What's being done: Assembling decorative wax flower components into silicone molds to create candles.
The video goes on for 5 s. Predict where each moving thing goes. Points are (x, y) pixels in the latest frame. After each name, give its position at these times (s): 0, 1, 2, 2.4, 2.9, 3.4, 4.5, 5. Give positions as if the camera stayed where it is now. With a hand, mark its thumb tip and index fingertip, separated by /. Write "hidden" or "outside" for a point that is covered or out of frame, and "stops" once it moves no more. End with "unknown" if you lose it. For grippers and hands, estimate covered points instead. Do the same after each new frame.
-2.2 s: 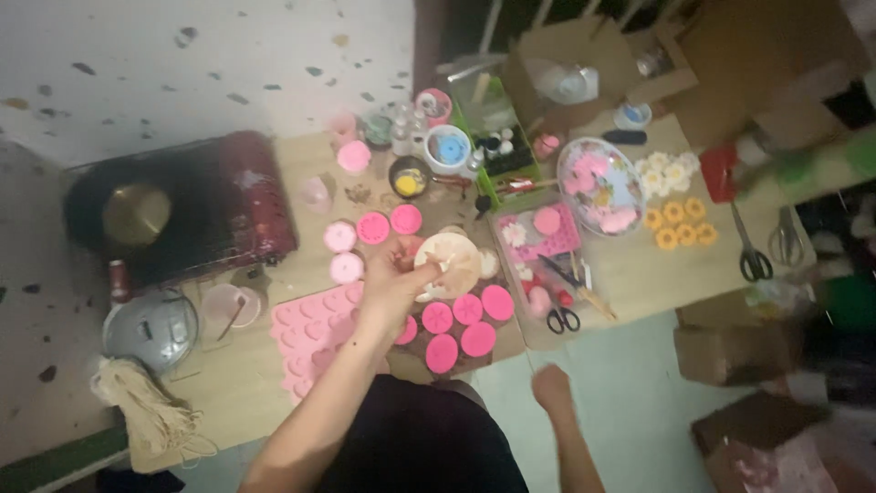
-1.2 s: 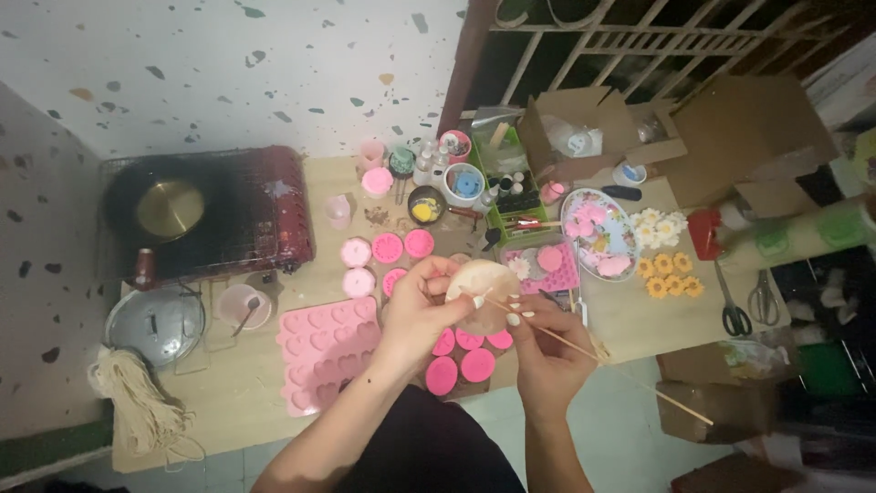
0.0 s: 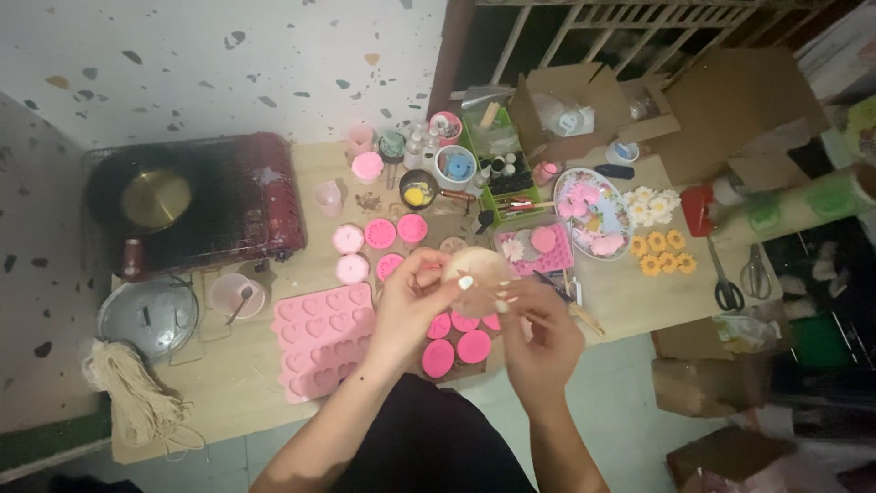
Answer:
beige round silicone mold: (476, 279) (470, 281) (440, 262) (440, 235) stops
left hand: (462, 285)/(454, 263) (448, 278)/(445, 272) (420, 277)/(419, 272) (364, 338)/(367, 335) (338, 430)/(341, 429) (336, 442)/(339, 441) (325, 441)/(338, 450) (360, 301)/(364, 295)
right hand: (502, 307)/(509, 303) (515, 276)/(509, 270) (451, 274)/(450, 276) (442, 227)/(443, 229) (436, 227)/(444, 223) (428, 223)/(438, 212) (372, 306)/(385, 278) (378, 304)/(362, 261)

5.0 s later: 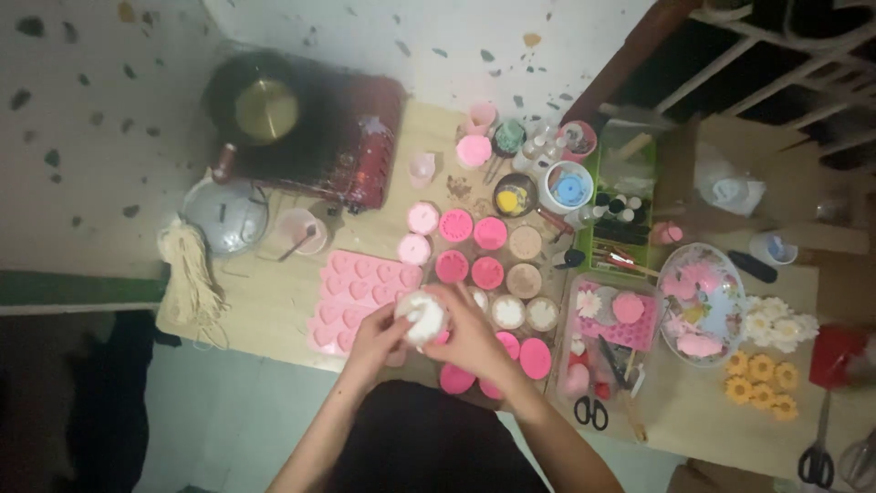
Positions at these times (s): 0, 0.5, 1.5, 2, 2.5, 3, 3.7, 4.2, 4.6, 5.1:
translucent round flower mold: (422, 318) (472, 305) (504, 318) (498, 319) (490, 335) (513, 298) (503, 323) (505, 315) (517, 313) (512, 313)
white wax daisy: (423, 318) (472, 305) (504, 318) (498, 319) (490, 335) (513, 298) (503, 323) (505, 315) (517, 313) (512, 313)
left hand: (410, 319)/(417, 311) (470, 329)/(485, 306) (500, 348)/(520, 329) (496, 347)/(516, 324) (467, 372)/(499, 350) (505, 328)/(510, 308) (492, 353)/(526, 326) (503, 338)/(526, 315) (509, 329)/(537, 306) (504, 317)/(528, 299)
right hand: (425, 340)/(430, 287) (490, 336)/(485, 325) (532, 360)/(525, 342) (509, 351)/(519, 340) (530, 362)/(525, 354) (575, 309)/(547, 308) (541, 361)/(520, 350) (525, 343)/(518, 335) (556, 351)/(533, 331) (553, 358)/(528, 334)

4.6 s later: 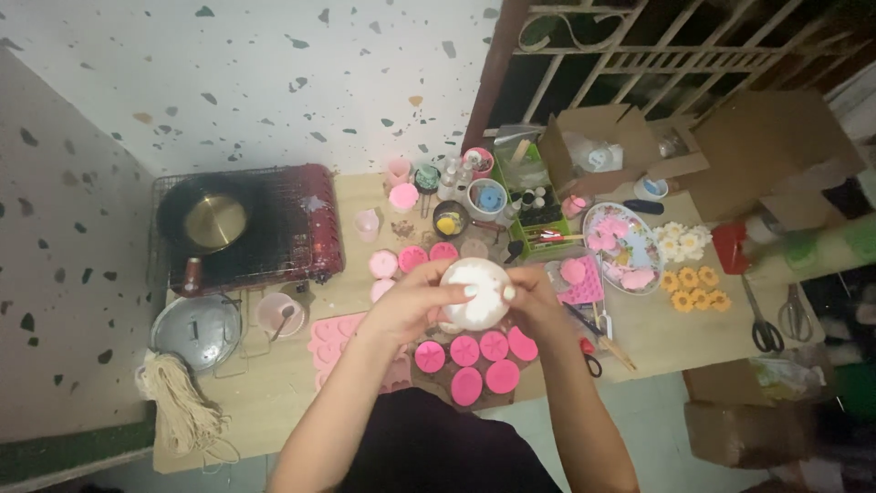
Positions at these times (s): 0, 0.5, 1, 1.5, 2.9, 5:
white wax daisy: (475, 293) (472, 296) (470, 287) (467, 283) (470, 302) (727, 263)
left hand: (469, 292)/(483, 273) (463, 286)/(476, 272) (464, 282)/(476, 271) (459, 273)/(470, 269) (447, 284)/(458, 292) unknown
right hand: (509, 298)/(490, 296) (509, 303)/(488, 301) (498, 305)/(487, 295) (475, 310)/(473, 291) (445, 329)/(508, 277) (713, 298)/(715, 295)

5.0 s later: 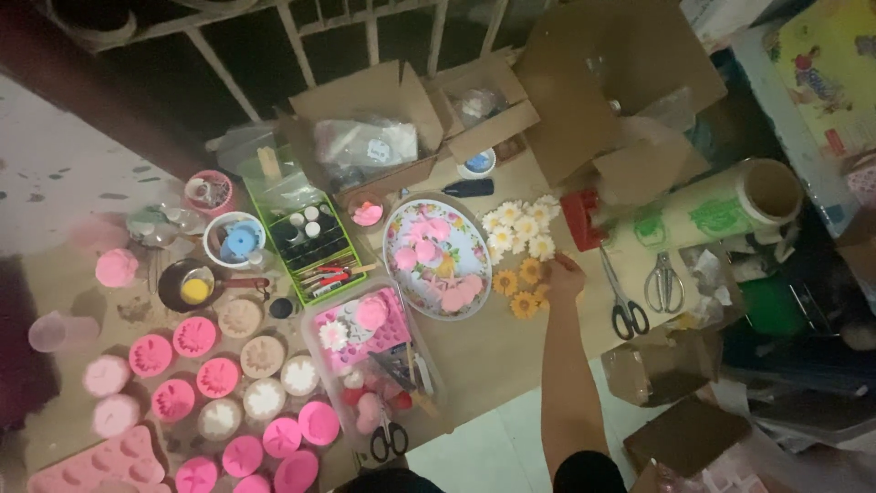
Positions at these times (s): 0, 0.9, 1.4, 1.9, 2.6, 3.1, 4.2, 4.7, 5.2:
translucent round flower mold: hidden hidden hidden (134, 407) (290, 487) outside (264, 460) (192, 458) (146, 488)
white wax daisy: (542, 248) (542, 248) (533, 220) (406, 255) (237, 458) (211, 468) (216, 422) (526, 246) (539, 218)
right hand: (550, 261)/(555, 254) (529, 248)/(536, 251) (517, 228)/(550, 208) (410, 272)/(444, 204) (315, 418)/(305, 323) (350, 336)/(337, 338) (332, 350)/(324, 336) (531, 250)/(527, 253) (550, 226)/(548, 229)

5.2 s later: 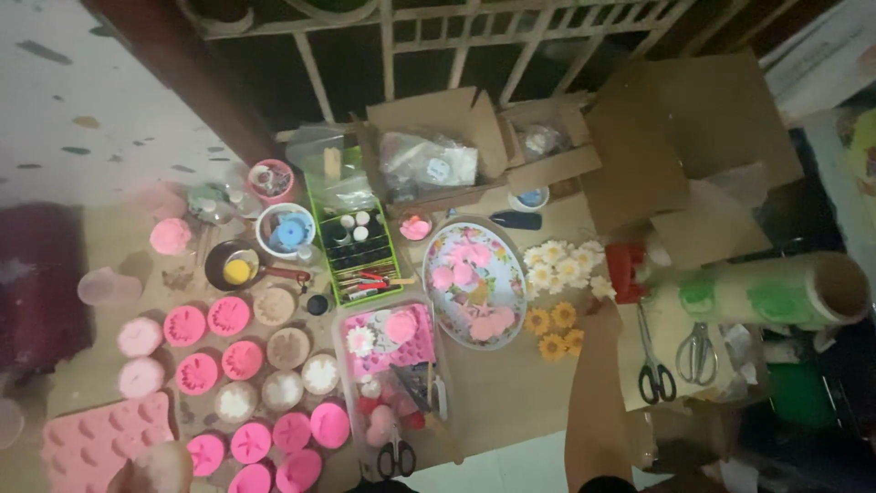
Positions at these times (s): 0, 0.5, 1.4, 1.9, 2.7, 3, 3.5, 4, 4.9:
translucent round flower mold: (157, 470) (163, 416) outside outside outside outside outside outside outside
left hand: (149, 440)/(169, 430) (124, 434)/(140, 403) outside outside outside outside outside outside outside
right hand: (608, 297)/(605, 299) (536, 339)/(540, 341) outside (67, 491)/(44, 486) outside outside outside outside outside

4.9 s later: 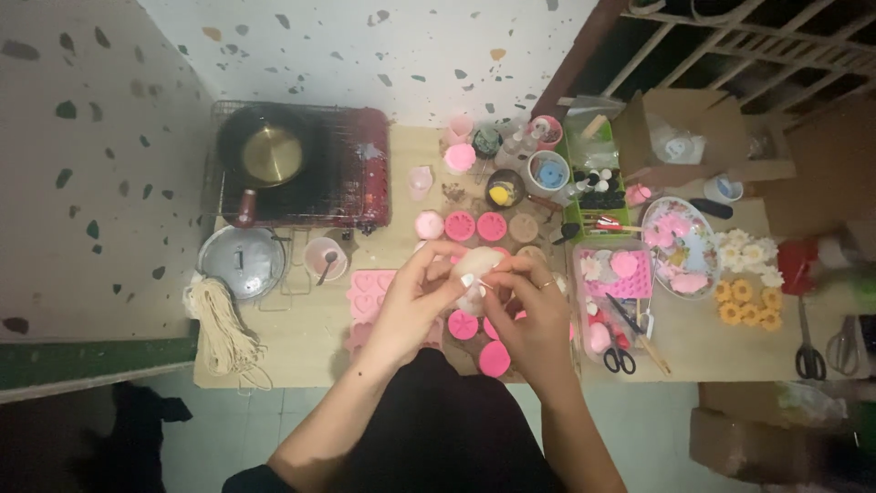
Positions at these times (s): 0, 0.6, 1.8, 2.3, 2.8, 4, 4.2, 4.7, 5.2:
translucent round flower mold: (478, 275) (480, 283) (454, 290) (460, 286) stops
round mold filled with white wax: (496, 283) (496, 283) (496, 283) (488, 280) (490, 281) (506, 251) (501, 248) (498, 253) (500, 243)
left hand: (465, 284)/(466, 258) (466, 282)/(467, 267) (439, 310)/(434, 296) (454, 306)/(443, 280) (440, 297)/(436, 292) (502, 248)/(512, 242) (493, 240)/(508, 234) (500, 257)/(508, 244) (507, 224)/(515, 228)
right hand: (484, 292)/(487, 278) (487, 292)/(493, 283) (465, 282)/(469, 282) (492, 289)/(498, 274) (483, 294)/(500, 270) (523, 278)/(518, 268) (517, 278)/(514, 265) (513, 279)/(510, 264) (513, 265)/(518, 258)

